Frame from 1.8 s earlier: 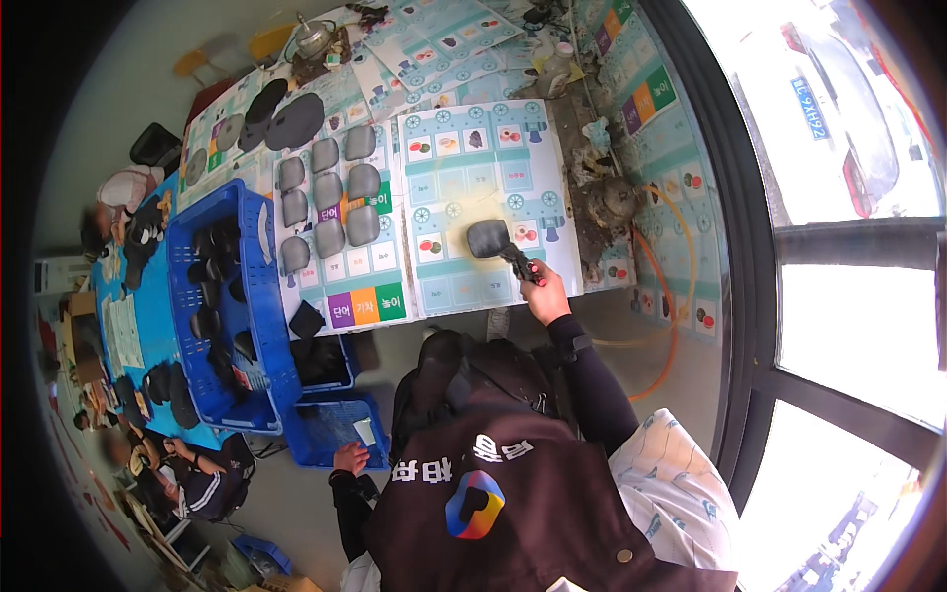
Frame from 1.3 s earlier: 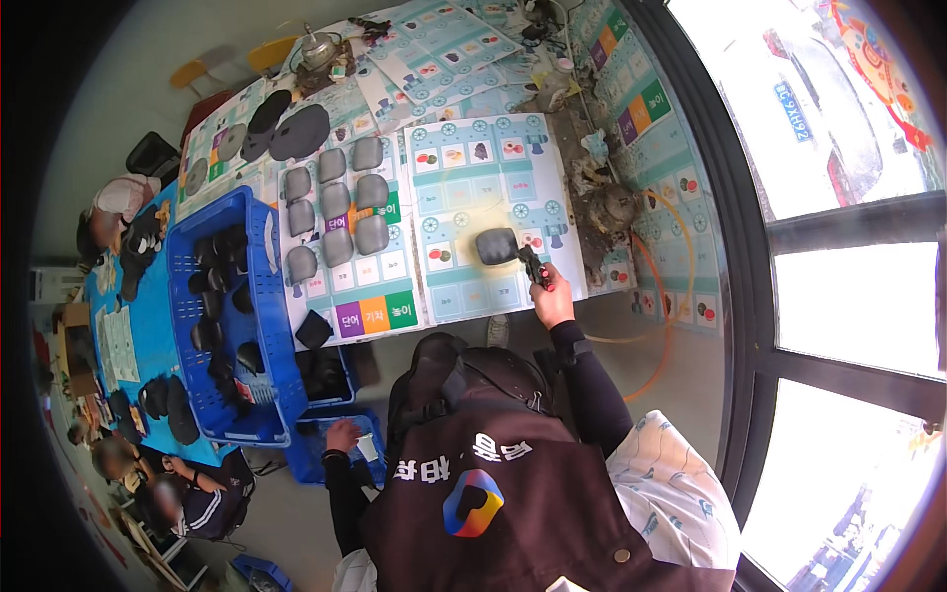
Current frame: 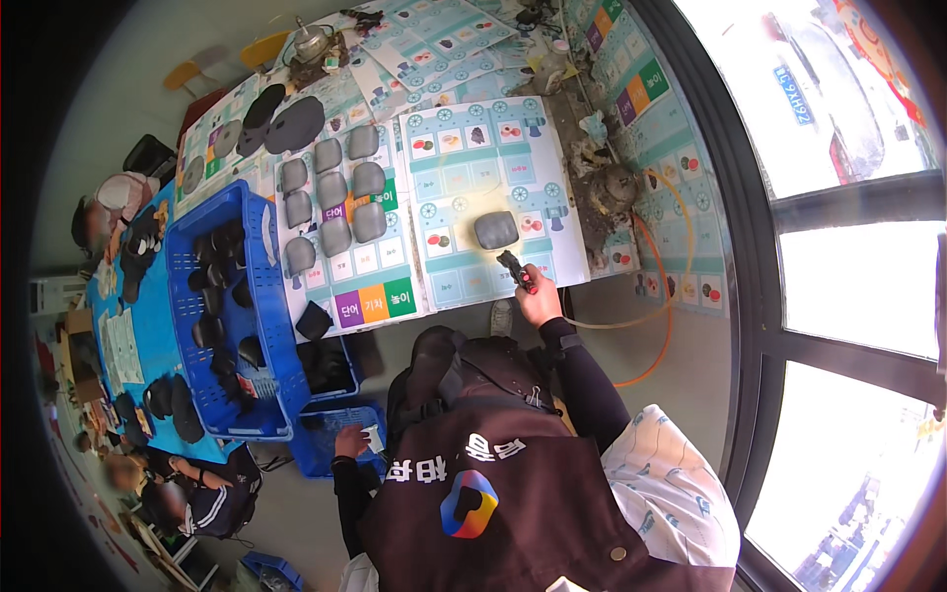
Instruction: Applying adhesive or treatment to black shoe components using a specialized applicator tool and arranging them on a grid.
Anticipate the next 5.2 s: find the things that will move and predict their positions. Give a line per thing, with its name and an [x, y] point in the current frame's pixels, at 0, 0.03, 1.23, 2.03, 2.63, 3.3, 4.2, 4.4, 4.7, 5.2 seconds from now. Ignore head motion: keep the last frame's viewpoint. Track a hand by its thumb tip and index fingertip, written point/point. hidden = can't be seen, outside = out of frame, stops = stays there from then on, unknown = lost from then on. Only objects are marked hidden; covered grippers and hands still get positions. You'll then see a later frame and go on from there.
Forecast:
black spray gun with hoses: [515, 269] [517, 270] [512, 233] [520, 199] [528, 197] [542, 236] [545, 229] [597, 243] [598, 227] [604, 250]
left hand: [357, 428]/[361, 424] [357, 426]/[360, 422] [361, 432]/[367, 431] [391, 413]/[397, 415] [375, 384]/[381, 387] [378, 396]/[381, 397] [392, 420]/[399, 419] [386, 419]/[389, 418] [349, 377]/[345, 376] [317, 328]/[317, 341]
right hand: [522, 288]/[525, 280] [524, 289]/[527, 280] [515, 249]/[514, 241] [523, 217]/[522, 223] [532, 216]/[529, 220] [547, 255]/[543, 255] [544, 251]/[545, 241] [591, 259]/[605, 245] [572, 246]/[597, 225] [480, 241]/[529, 207]

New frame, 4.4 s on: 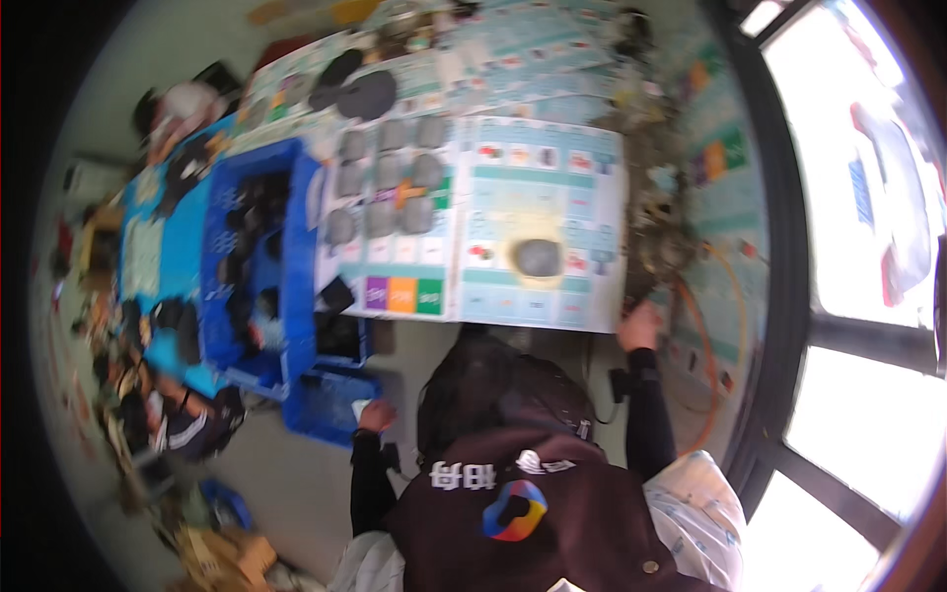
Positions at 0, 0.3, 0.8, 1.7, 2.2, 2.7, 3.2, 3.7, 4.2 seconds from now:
dark curved shoe toe cap: [537, 258] [537, 258] [544, 254] [502, 254] [333, 283] stops
dark curved shoe toe cap: [336, 295] [336, 295] [349, 292] [339, 324] [339, 364] [335, 352] [401, 295] [545, 265] [573, 278]
left hand: [388, 402]/[391, 402] [364, 354]/[361, 352] [346, 299]/[344, 311] [348, 337]/[346, 341] [353, 378]/[350, 382] [350, 362]/[347, 367] [404, 310]/[405, 310] [412, 330]/[412, 321] [375, 368]/[379, 366]
right hand: [627, 310]/[644, 300] [611, 292]/[642, 278] [523, 264]/[579, 244] [489, 273]/[530, 235] [344, 299]/[328, 258] [321, 274]/[322, 260] [444, 292]/[454, 286] [557, 268]/[561, 272] [587, 279]/[589, 286]

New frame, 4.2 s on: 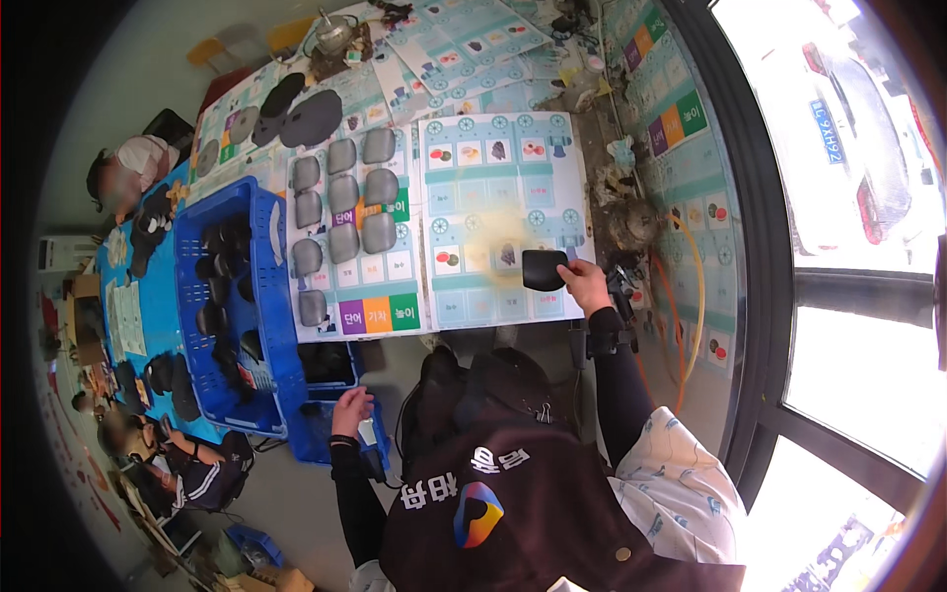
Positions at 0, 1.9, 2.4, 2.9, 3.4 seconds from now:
black spray gun with hoses: [623, 287] [626, 286] [618, 283] [535, 258] [525, 226]
dark curved shoe toe cap: [545, 269] [512, 257] stops
left hand: [362, 391]/[365, 388] [361, 435]/[359, 431] [404, 428]/[408, 432] [375, 399]/[383, 398] [385, 402]/[392, 403]
right hand: [558, 267]/[562, 274] [620, 291]/[636, 283] [616, 276]/[616, 256] [553, 282]/[549, 278] [547, 265]/[546, 261]

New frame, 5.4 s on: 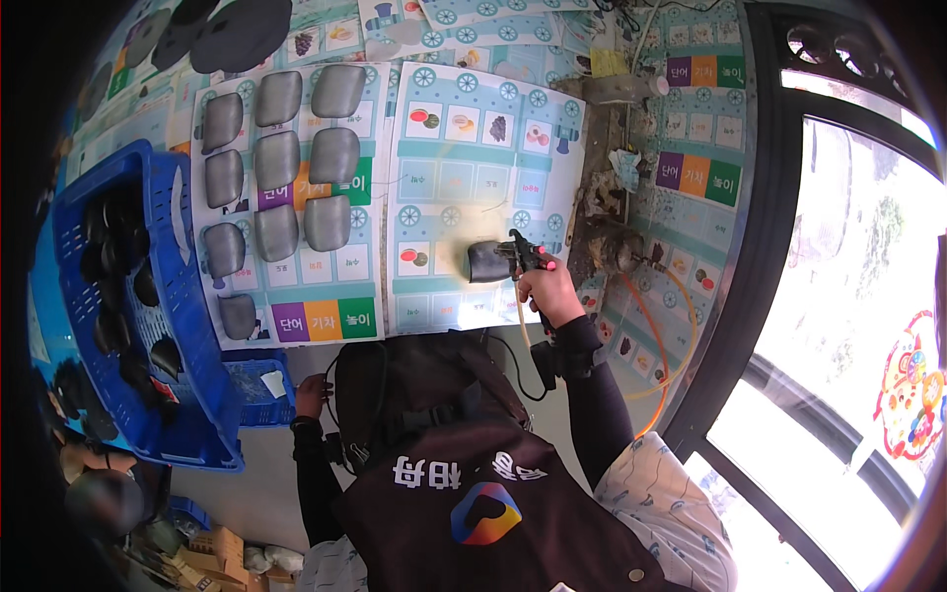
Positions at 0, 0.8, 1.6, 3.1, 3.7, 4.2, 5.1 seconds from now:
black spray gun with hoses: [525, 258] [526, 273] [535, 287] [544, 288] [535, 299] [525, 300] [502, 318]
left hand: [318, 376]/[325, 375] [318, 377]/[323, 375] [317, 381]/[322, 379] [324, 388]/[328, 385] [323, 393]/[327, 388] [324, 425]/[329, 422] [298, 419]/[299, 412]
right hand: [528, 279]/[523, 275] [528, 299]/[521, 290] [533, 312]/[529, 298] [546, 310]/[541, 304] [537, 320]/[532, 309] [529, 320]/[531, 310] [507, 338]/[509, 325]

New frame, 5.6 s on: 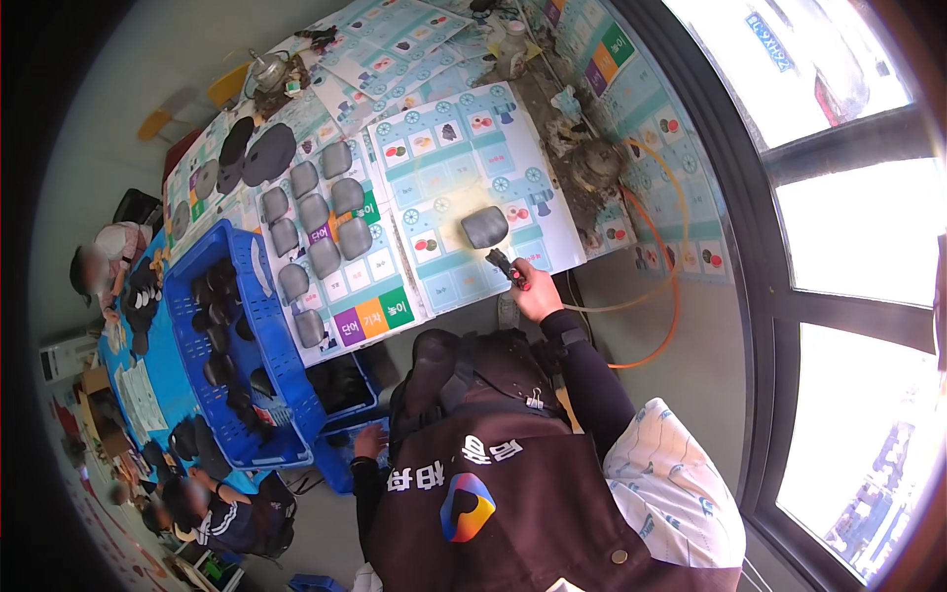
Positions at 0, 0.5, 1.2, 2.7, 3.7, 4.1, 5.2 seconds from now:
black spray gun with hoses: [506, 268] [532, 254] [526, 258] [521, 242] [529, 258] [606, 229] [605, 235]
left hand: [383, 428]/[382, 423] [383, 426]/[383, 422] [383, 422]/[383, 417] [404, 438]/[406, 432] [399, 430]/[402, 425] [395, 425]/[398, 422] [423, 450]/[423, 446]
right hand: [520, 285]/[518, 272] [537, 275]/[539, 262] [530, 276]/[531, 263] [528, 262]/[524, 248] [540, 278]/[536, 267] [601, 245]/[616, 225] [472, 240]/[512, 195]

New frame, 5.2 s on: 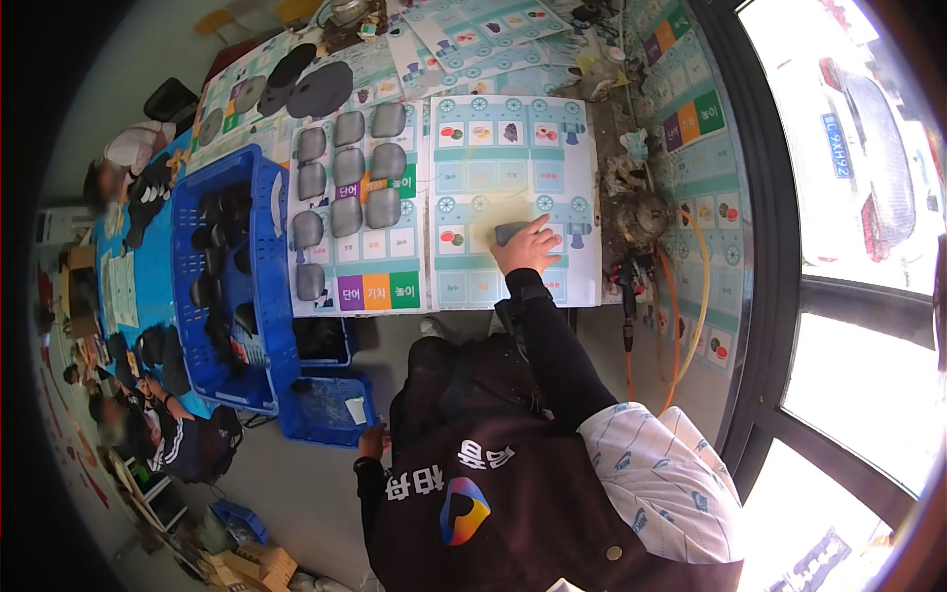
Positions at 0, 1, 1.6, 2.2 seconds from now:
dark curved shoe toe cap: [512, 234] [528, 237] [562, 228] [349, 283]
left hand: [385, 429]/[386, 425] [402, 353]/[399, 343] [444, 331]/[440, 305] [359, 374]/[362, 371]
right hand: [497, 248]/[550, 217] [513, 246]/[561, 225] [543, 237]/[592, 229] [367, 303]/[352, 249]

